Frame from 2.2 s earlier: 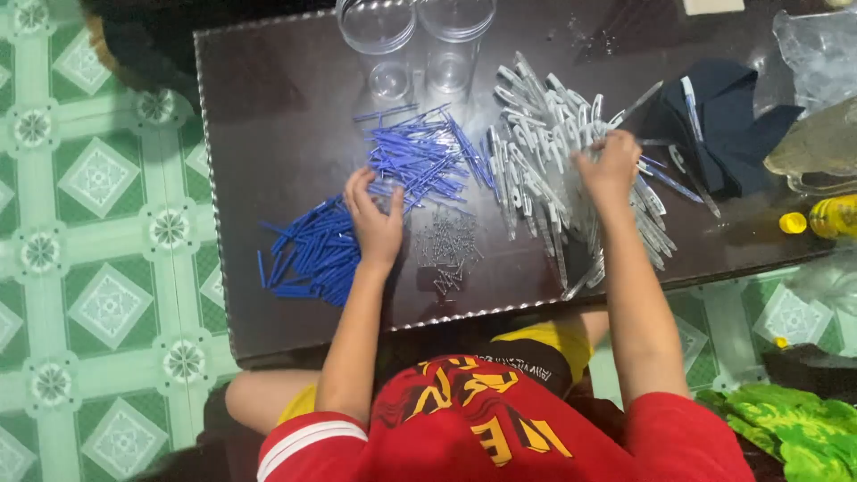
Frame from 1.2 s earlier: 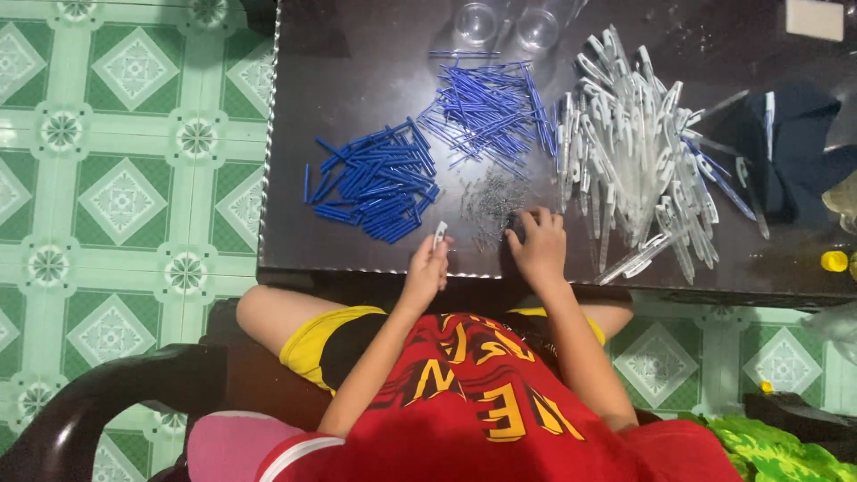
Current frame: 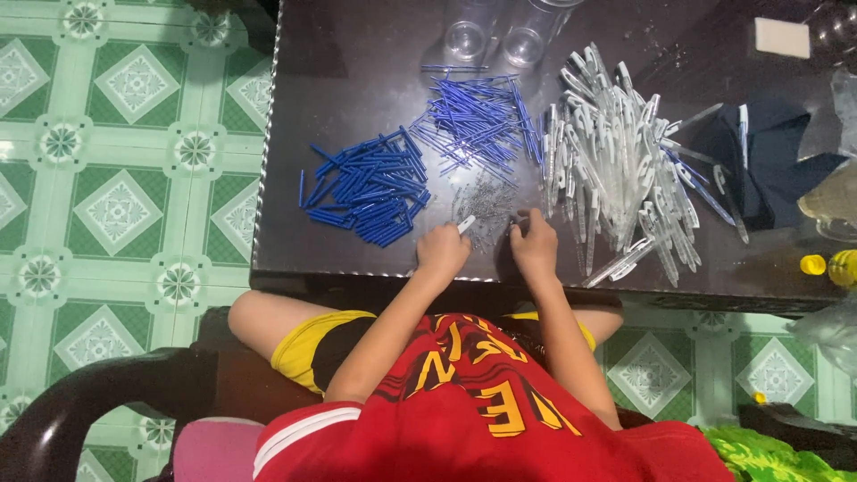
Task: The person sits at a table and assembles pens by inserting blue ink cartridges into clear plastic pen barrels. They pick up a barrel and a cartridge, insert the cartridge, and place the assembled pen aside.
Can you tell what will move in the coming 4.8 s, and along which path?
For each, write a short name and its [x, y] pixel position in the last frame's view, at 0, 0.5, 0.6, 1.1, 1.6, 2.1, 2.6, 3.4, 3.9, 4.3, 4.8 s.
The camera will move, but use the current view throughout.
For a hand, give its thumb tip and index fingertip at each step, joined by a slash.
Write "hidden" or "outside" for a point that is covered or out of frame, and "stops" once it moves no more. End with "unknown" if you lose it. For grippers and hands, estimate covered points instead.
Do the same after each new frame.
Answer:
clear pen barrel with white clip: [458, 232] [449, 227] [448, 226] [451, 226] [464, 232] [461, 221] [462, 224] [456, 233] [449, 248] [441, 245] [402, 267]
left hand: [465, 238]/[456, 241] [452, 234]/[442, 233] [450, 232]/[441, 233] [456, 234]/[447, 237] [473, 238]/[467, 235] [469, 224]/[473, 203] [469, 227]/[472, 206] [461, 237]/[473, 211] [457, 249]/[468, 236] [451, 242]/[458, 235] [405, 253]/[413, 250]
right hand: [516, 227]/[519, 213] [507, 229]/[514, 216] [507, 228]/[513, 216] [509, 225]/[516, 213] [475, 226]/[473, 223] [481, 190]/[484, 202] [475, 195]/[478, 204] [474, 208]/[473, 212] [465, 222]/[466, 226] [449, 229]/[450, 232] [468, 182]/[474, 182]

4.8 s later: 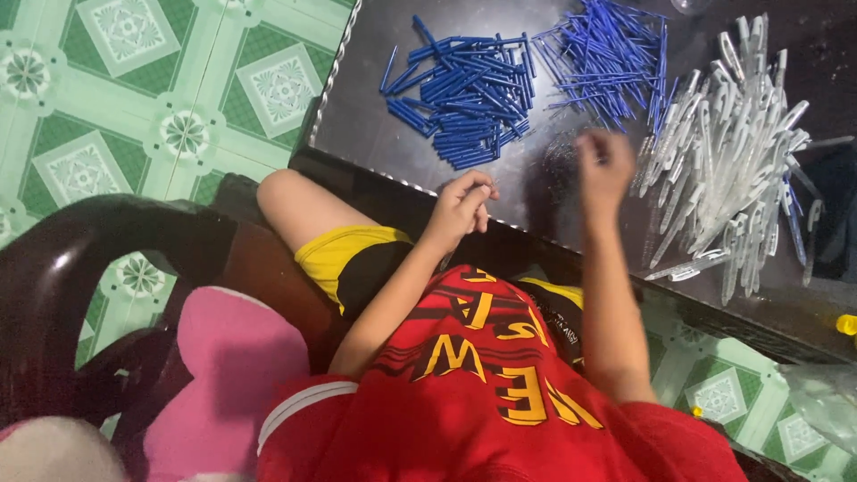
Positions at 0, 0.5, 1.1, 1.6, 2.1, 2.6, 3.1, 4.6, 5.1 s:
clear pen barrel with white clip: [475, 201] [471, 210] [484, 200] [490, 200] [512, 195] [554, 197] [551, 202] [514, 227] [466, 221]
thin blue ink cartridge: hidden hidden hidden hidden [656, 148] [644, 176] [629, 181] [587, 189] [488, 151]
left hand: [485, 187]/[494, 186] [486, 174]/[493, 175] [502, 173]/[507, 176] [506, 177]/[510, 180] [527, 177]/[532, 179] [562, 194]/[568, 188] [554, 202]/[560, 197] [551, 193]/[556, 188] [465, 156]/[468, 157]
right hand: [579, 132]/[585, 133] [617, 124]/[623, 121] [626, 137]/[634, 121] [631, 133]/[639, 127] [651, 155]/[653, 159] [599, 182]/[603, 176] [587, 189]/[588, 183] [582, 171]/[577, 168] [512, 126]/[523, 120]

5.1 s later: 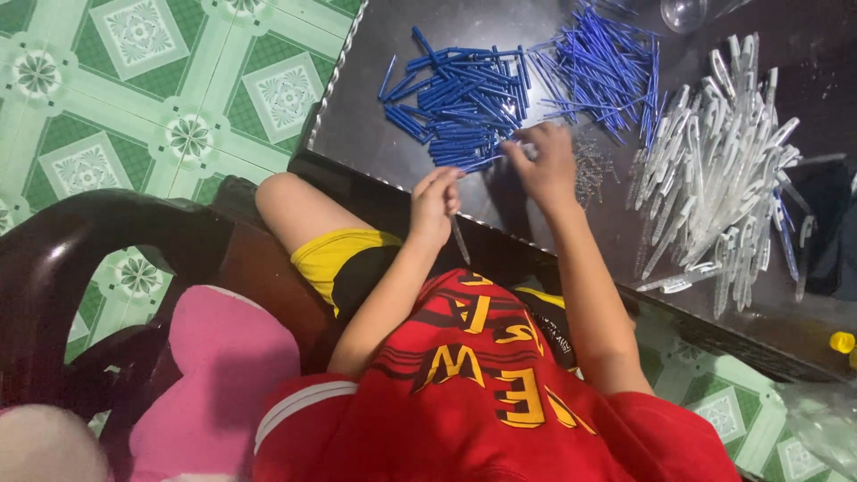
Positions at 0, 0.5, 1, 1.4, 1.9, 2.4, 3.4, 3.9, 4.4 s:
clear pen barrel with white clip: [457, 230] [454, 234] [456, 232] [456, 227] [457, 234] [469, 241] [490, 256] [490, 260] [508, 234]
thin blue ink cartridge: [479, 163] [492, 164] [507, 165] [516, 173] [510, 176] [527, 179] [486, 268] [486, 274] [498, 251]
dark blue plastic pen tube: hidden hidden [576, 153] [593, 152] [594, 158] [588, 144] [503, 217] [502, 227] [529, 200]
left hand: [457, 167]/[460, 169] [431, 170]/[444, 164] [466, 178]/[474, 175] [472, 184]/[478, 180] [471, 179]/[477, 177] [492, 190]/[502, 191] [494, 227]/[512, 217] [487, 258]/[505, 251] [507, 229]/[523, 223]
right hand: [503, 140]/[513, 135] [513, 141]/[519, 137] [562, 156]/[562, 150] [576, 156]/[578, 148] [578, 162]/[580, 153] [570, 152]/[593, 122] [512, 199]/[505, 192] [507, 220]/[498, 211] [545, 194]/[536, 178]

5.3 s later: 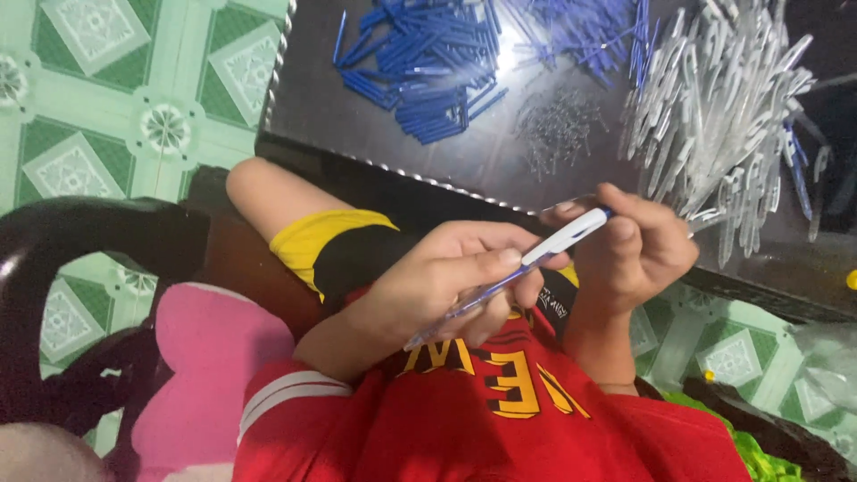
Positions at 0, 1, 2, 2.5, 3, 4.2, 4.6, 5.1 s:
clear pen barrel with white clip: [509, 278] [524, 206] hidden hidden hidden hidden hidden hidden
thin blue ink cartridge: [479, 297] [500, 229] hidden hidden hidden hidden hidden hidden
dark blue plastic pen tube: [576, 230] [569, 164] hidden hidden hidden hidden hidden hidden
thin blue ink cartridge: hidden hidden hidden hidden hidden [678, 148] [609, 135] [528, 119]
left hand: [522, 255]/[563, 261] [522, 199]/[546, 201] [449, 133]/[437, 113] [451, 136]/[445, 123] [450, 138]/[451, 133] [541, 173]/[531, 149] [578, 127]/[586, 140] [541, 129]/[541, 136]
right hand: [623, 222]/[603, 193] [574, 180]/[589, 136] outside outside [608, 58]/[618, 52] [751, 148]/[738, 167] [623, 179]/[633, 190] [664, 169]/[684, 168]

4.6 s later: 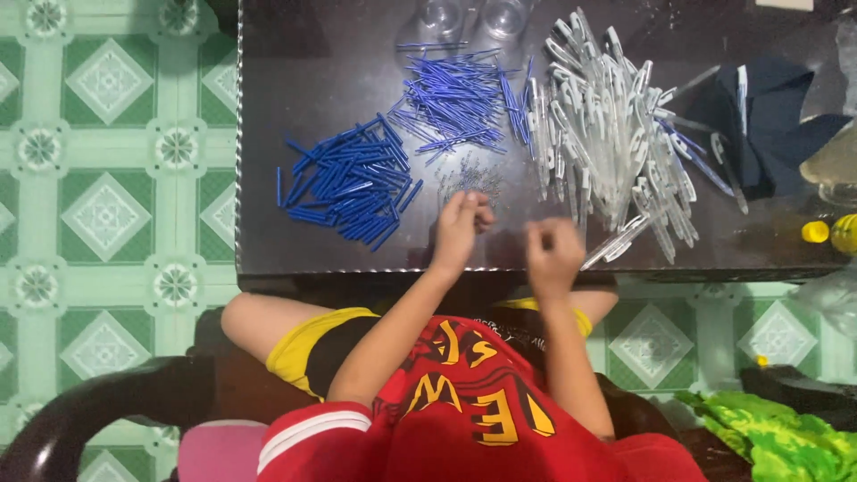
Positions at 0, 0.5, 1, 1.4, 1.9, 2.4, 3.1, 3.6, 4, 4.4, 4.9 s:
clear pen barrel with white clip: hidden hidden hidden [450, 238] [423, 242] [443, 239] [459, 233] [460, 233] [466, 250] [469, 251] [471, 270]
thin blue ink cartridge: [501, 191] [433, 198] [448, 196] [425, 201] [411, 222] [440, 226] [457, 234] [456, 236] [456, 247] [429, 220] [432, 234]
left hand: [474, 192]/[488, 199] [446, 203]/[450, 208] [475, 208]/[467, 204] [441, 200]/[445, 185] [430, 229]/[414, 200] [451, 237]/[443, 205] [467, 243]/[472, 212] [467, 245]/[472, 215] [476, 249]/[477, 214] [431, 228]/[439, 222] [418, 236]/[421, 224]
right hand: [529, 222]/[539, 229] [579, 195]/[593, 190] [620, 182]/[627, 182] [475, 242]/[475, 232] [511, 215]/[516, 212] [510, 200]/[515, 199] [488, 219]/[483, 213] [479, 221]/[475, 210] [469, 227]/[473, 198] [482, 222]/[488, 197] [463, 253]/[472, 201]

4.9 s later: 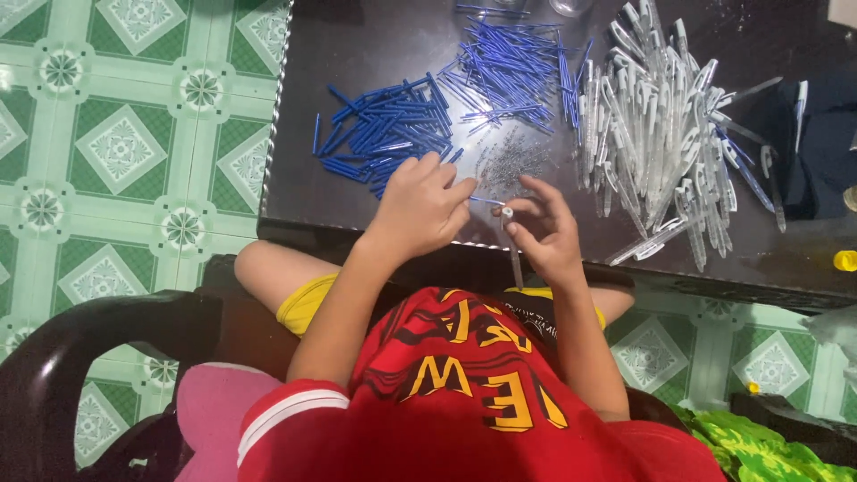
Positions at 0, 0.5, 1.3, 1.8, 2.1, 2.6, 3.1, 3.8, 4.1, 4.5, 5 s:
clear pen barrel with white clip: [513, 245] [498, 242] [518, 248] [497, 249] [489, 248] [491, 250] [487, 253] stops
thin blue ink cartridge: [482, 201] [468, 220] [501, 207] [479, 213] [466, 216] [466, 219] [461, 225] [457, 227] [458, 228] [461, 227] [467, 231]
left hand: [468, 201]/[472, 189] [451, 217]/[443, 218] [423, 195]/[413, 191] [419, 205]/[417, 200] [422, 202]/[425, 198] [415, 203]/[425, 199] [410, 205]/[421, 203] [406, 204]/[417, 206] [411, 204]/[422, 205] [411, 201]/[423, 204] [420, 203]/[433, 204]
right hand: [507, 226]/[526, 174] [494, 235]/[481, 221] [508, 234]/[504, 219] [494, 241]/[491, 227] [487, 244]/[481, 231] [489, 248]/[481, 236] [486, 251]/[476, 241] [485, 253]/[474, 241] [485, 254]/[474, 242] [490, 255]/[480, 243] [493, 256]/[483, 245]

